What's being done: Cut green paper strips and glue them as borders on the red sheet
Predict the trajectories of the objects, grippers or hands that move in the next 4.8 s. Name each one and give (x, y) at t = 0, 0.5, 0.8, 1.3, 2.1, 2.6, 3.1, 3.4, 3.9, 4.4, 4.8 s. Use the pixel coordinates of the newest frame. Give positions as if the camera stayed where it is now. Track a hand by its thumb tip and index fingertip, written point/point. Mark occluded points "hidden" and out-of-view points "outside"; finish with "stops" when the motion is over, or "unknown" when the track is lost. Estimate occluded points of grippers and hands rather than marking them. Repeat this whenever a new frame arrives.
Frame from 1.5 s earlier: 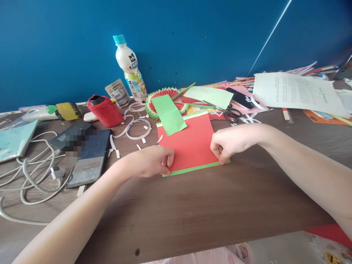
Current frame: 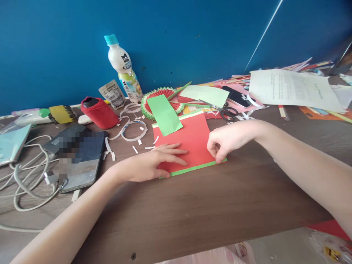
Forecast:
thin green paper strip: (194, 168) (193, 168) (194, 168) (194, 168) (194, 168) (194, 169) (194, 168) (194, 169) (194, 169) (194, 168) (207, 165)
left hand: (169, 175)/(190, 166) (165, 174)/(188, 171) (165, 174)/(188, 173) (165, 173)/(188, 173) (164, 172)/(187, 174) (165, 172)/(187, 174) (163, 172)/(187, 174) (160, 171)/(186, 174) (164, 172)/(188, 172) (172, 166)/(192, 162) (191, 183)/(205, 165)

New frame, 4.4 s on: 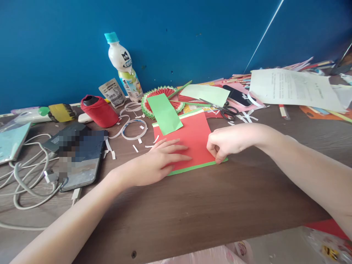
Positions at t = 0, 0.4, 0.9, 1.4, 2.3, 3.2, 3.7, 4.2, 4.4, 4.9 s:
thin green paper strip: (194, 167) (207, 164) (213, 163) (212, 162) (214, 163) (213, 163) (213, 164) (213, 163) (212, 163) (191, 168)
left hand: (172, 164)/(192, 161) (191, 182)/(205, 164) (195, 181)/(210, 165) unknown
right hand: (220, 162)/(225, 161) (219, 163)/(224, 161) (220, 163)/(224, 161) (217, 158)/(225, 159) (219, 161)/(226, 160) (219, 162)/(226, 159) (217, 162)/(227, 156) (221, 160)/(229, 152) (222, 159)/(230, 149) (217, 162)/(228, 149)

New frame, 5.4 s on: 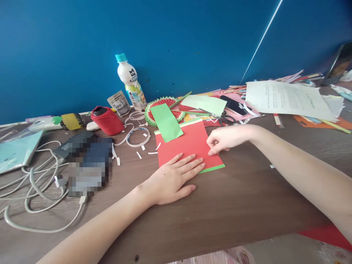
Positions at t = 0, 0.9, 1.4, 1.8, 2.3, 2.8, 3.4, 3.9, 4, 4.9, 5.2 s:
pale green paper: (205, 103) (205, 103) (201, 101) (202, 102) (211, 105) (167, 126) (142, 118) (141, 120) (138, 118) (147, 119) (149, 120)
black-handled scissors: (217, 117) (215, 112) (218, 105) (217, 112) (220, 98) (201, 114) (194, 142) (197, 143) (196, 136) (184, 144) (185, 136)
left hand: (195, 188)/(206, 166) (195, 190)/(205, 165) (185, 166)/(195, 157) (167, 144)/(180, 144) (165, 141)/(178, 140) (166, 135)/(171, 128) (145, 129)/(147, 126) (151, 133)/(148, 127) (148, 132)/(144, 127) (153, 130)/(148, 120) (158, 134)/(153, 123)
right hand: (209, 156)/(222, 152) (218, 113)/(213, 112) (220, 108)/(215, 106) (215, 114)/(215, 116) (216, 102)/(213, 106) (191, 118)/(194, 126) (204, 140)/(192, 138) (215, 142)/(205, 142) (213, 138)/(202, 138) (189, 159)/(189, 152) (186, 150)/(185, 144)

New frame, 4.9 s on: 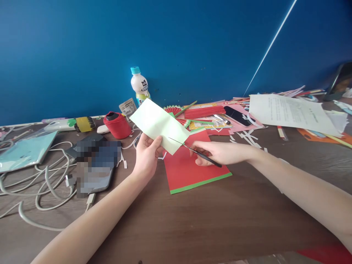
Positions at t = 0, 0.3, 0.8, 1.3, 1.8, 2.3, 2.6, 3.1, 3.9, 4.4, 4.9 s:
pale green paper: (159, 126) (162, 127) (152, 123) (153, 123) (153, 123) (153, 123) (153, 123) (153, 123) (155, 125) (158, 127) (159, 127)
black-handled scissors: (193, 150) (193, 143) (195, 141) stops
left hand: (164, 136)/(159, 126) (168, 140)/(164, 130) (164, 140)/(158, 131) (164, 140)/(158, 131) (164, 140)/(158, 131) (164, 141)/(158, 132) (163, 141)/(158, 132) (163, 141)/(158, 132) (164, 141)/(158, 131) (166, 143)/(162, 134) (167, 143)/(162, 134)
right hand: (196, 165)/(195, 158) (194, 157)/(192, 151) (194, 150)/(194, 150) (193, 153)/(194, 152) (193, 153)/(194, 151) (194, 152)/(195, 151) (194, 151)/(195, 150) (195, 151)/(196, 151) (194, 150)/(198, 150) (193, 151)/(197, 151) (193, 150)/(195, 150)

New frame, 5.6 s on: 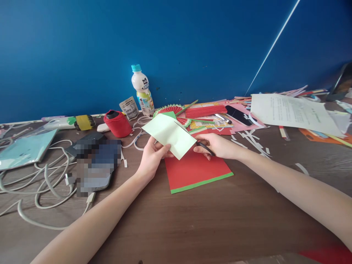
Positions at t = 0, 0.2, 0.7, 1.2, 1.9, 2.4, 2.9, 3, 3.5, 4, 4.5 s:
pale green paper: (169, 134) (166, 131) (167, 133) (168, 133) (172, 137) (175, 140) (174, 140) (175, 141) (176, 142) (179, 144) (179, 146)
left hand: (172, 145)/(165, 133) (172, 145)/(161, 131) (167, 140)/(164, 134) (168, 141)/(165, 135) (170, 143)/(172, 140) (167, 141)/(171, 139) (168, 141)/(171, 139) (168, 142)/(172, 139) (169, 143)/(172, 141) (171, 144)/(175, 142) (168, 141)/(174, 140)
right hand: (193, 153)/(191, 149) (193, 154)/(192, 149) (193, 154)/(192, 152) (198, 152)/(191, 151) (199, 152)/(193, 152) (204, 152)/(194, 152) (202, 151)/(191, 151) (203, 151)/(191, 152) (205, 152)/(192, 153) (201, 151)/(192, 152) (200, 152)/(187, 150)

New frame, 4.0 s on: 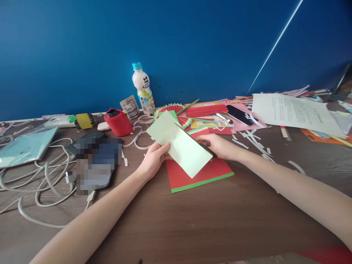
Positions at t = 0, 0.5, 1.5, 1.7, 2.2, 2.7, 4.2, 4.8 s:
pale green paper: (179, 143) (179, 145) (183, 147) (184, 148) (186, 152) (187, 154) (191, 159) (164, 129)
black-handled scissors: (195, 140) (194, 140) (187, 132) (187, 132) (194, 140) (192, 138) (193, 139) (201, 146)
left hand: (172, 143)/(175, 141) (169, 140)/(174, 139) (173, 143)/(179, 143) (173, 144)/(178, 143) (175, 145)/(180, 145) (176, 146)/(182, 146) (179, 150)/(184, 149) (153, 130)/(158, 136)
right hand: (202, 150)/(193, 151) (201, 151)/(187, 149) (198, 153)/(187, 149) (197, 151)/(187, 149) (195, 151)/(190, 150) (197, 151)/(186, 148) (195, 154)/(187, 148) (195, 154)/(189, 154)

